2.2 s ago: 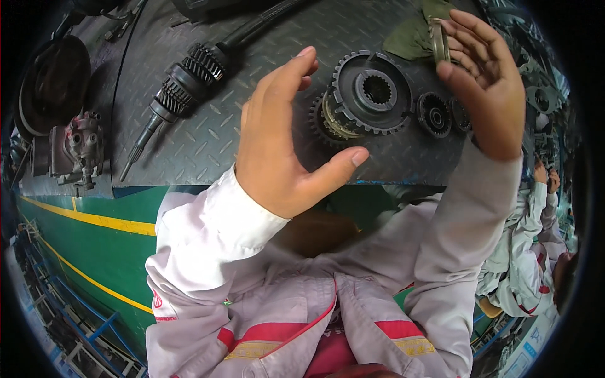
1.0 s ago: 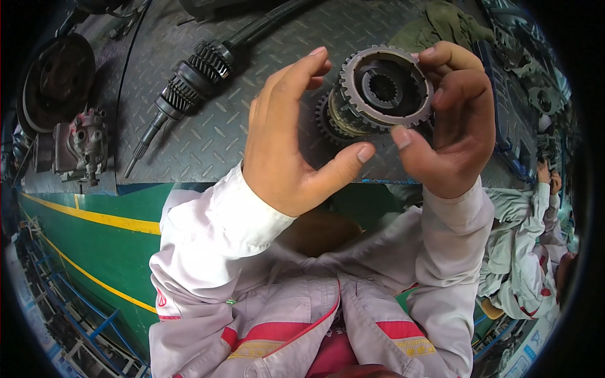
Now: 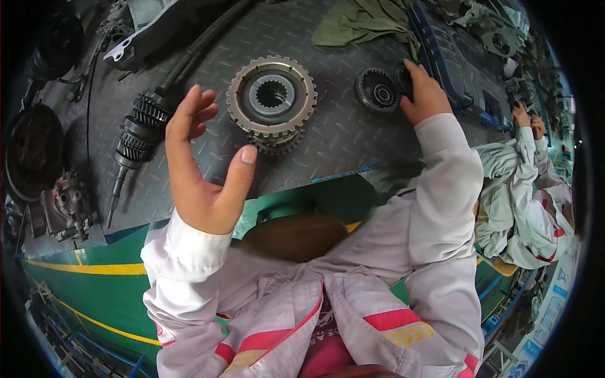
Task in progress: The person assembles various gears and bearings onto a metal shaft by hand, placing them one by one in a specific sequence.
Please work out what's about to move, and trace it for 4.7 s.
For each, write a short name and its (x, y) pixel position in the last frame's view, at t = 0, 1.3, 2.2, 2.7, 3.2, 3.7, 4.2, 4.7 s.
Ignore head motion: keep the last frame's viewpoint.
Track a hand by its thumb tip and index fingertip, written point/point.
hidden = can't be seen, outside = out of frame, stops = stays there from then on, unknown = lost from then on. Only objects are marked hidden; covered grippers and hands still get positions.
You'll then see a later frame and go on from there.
steel sleeve with internal teeth: (405, 82) (287, 83) (274, 82) stops
small ball bearing: (382, 94) (382, 94) (382, 94) (379, 84) (384, 75) (371, 28) (270, 72) (275, 46)
left hand: (249, 150)/(196, 88) (293, 152)/(228, 78) (262, 159)/(199, 87) unknown
right hand: (403, 96)/(406, 61) (283, 130)/outside (386, 112)/(387, 66) (378, 93)/(382, 73) (385, 84)/(387, 63) (396, 59)/outside (333, 93)/(287, 20) (311, 85)/(281, 24)

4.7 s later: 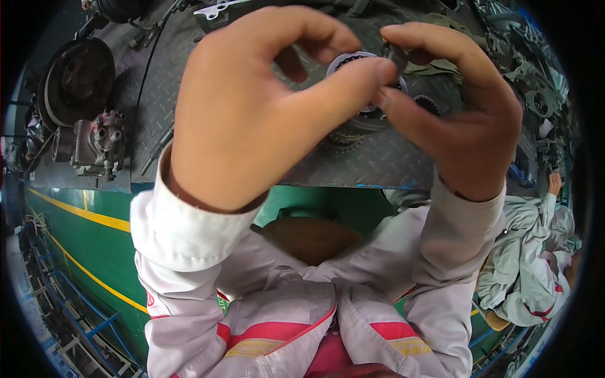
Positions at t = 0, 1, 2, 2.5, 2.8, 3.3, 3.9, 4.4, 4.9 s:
steel sleeve with internal teeth: (425, 108) (425, 108) (472, 73) (376, 75) (373, 79) (371, 82) (393, 82) stops
small ball bearing: (394, 60) (375, 86) (392, 83) stops
left hand: (347, 65)/(333, 52) (353, 78)/(357, 58) (373, 164)/(304, 37) (374, 143)/(317, 34) (372, 143)/(325, 37) (374, 151)/(330, 39) (313, 135)/(287, 35) (214, 92)/(274, 59) (222, 95)/(248, 79)
right hand: (394, 97)/(392, 44) (438, 112)/(450, 85) (456, 109)/(466, 29) (391, 125)/outside (384, 128)/(362, 9) (376, 136)/(365, 10) (462, 102)/(394, 41) (438, 88)/(374, 55) (366, 74)/(342, 65)

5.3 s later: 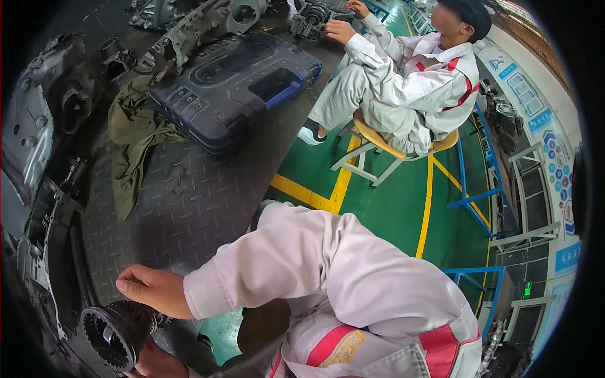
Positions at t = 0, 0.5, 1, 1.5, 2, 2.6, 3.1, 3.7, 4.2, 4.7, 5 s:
steel sleeve with internal teeth: (125, 330) (125, 330) (125, 330) (125, 330) (125, 330) (125, 330) (126, 333) (119, 319) (120, 330) (118, 326) (118, 316)
steel sleeve with internal teeth: (110, 338) (110, 338) (110, 338) (110, 338) (110, 338) (110, 338) (110, 340) (101, 333) (116, 349) (136, 333) (138, 331)
small ball bearing: (111, 335) (111, 335) (111, 335) (111, 335) (111, 335) (111, 335) (113, 337) (105, 319) (115, 343) (114, 340) (113, 328)
left hand: (117, 368)/(105, 331) (130, 364)/(119, 338) (140, 361)/(139, 345) (150, 343)/(138, 334) (151, 340)/(146, 333) (158, 356)/(123, 342) (140, 357)/(79, 338) (143, 328)/(109, 329) (132, 339)/(129, 352) (159, 331)/(151, 344) (161, 329)/(149, 338)
right hand: (119, 283)/(119, 287) (124, 290)/(129, 291) (131, 295)/(135, 288) (145, 298)/(140, 291) (146, 298)/(144, 296) (140, 303)/(133, 290) (158, 354)/(102, 294) (160, 342)/(100, 290) (158, 350)/(90, 289) (146, 339)/(106, 312) (136, 323)/(104, 304)

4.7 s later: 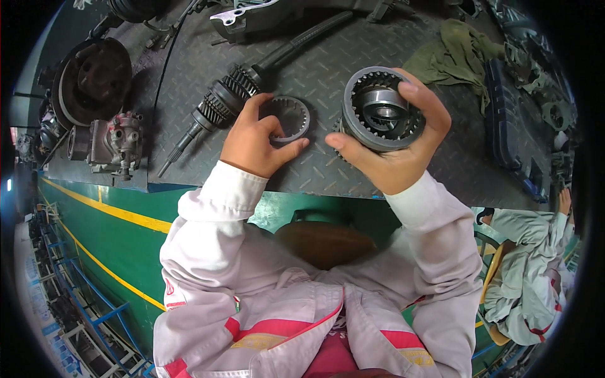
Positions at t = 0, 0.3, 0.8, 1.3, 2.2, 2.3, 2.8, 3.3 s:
steel sleeve with internal teeth: (383, 108) (389, 105) (406, 90) (430, 69) (429, 71) (425, 71) (413, 82) hidden
small ball bearing: (384, 106) (389, 102) (409, 82) hidden hidden hidden hidden hidden
dark splined hub gear: hidden hidden (379, 105) (399, 79) (405, 81) (402, 83) (397, 81) (394, 79)
gear with brass toothed rings: hidden hidden (361, 124) (375, 111) (293, 72) (293, 73) (292, 75) (294, 83)
left hand: (300, 146)/(273, 140) (301, 147)/(279, 136) (377, 167)/(356, 63) (388, 135)/(378, 63) (311, 73)/(294, 69) (309, 73)/(291, 67) (308, 80)/(288, 69) (304, 90)/(292, 75)
right hand: (330, 140)/(398, 88) (341, 121)/(408, 87) (359, 102)/(433, 67) (413, 63)/(437, 58) (416, 62)/(431, 64) (407, 65)/(429, 63) (399, 98)/(423, 73) (392, 103)/(406, 83)

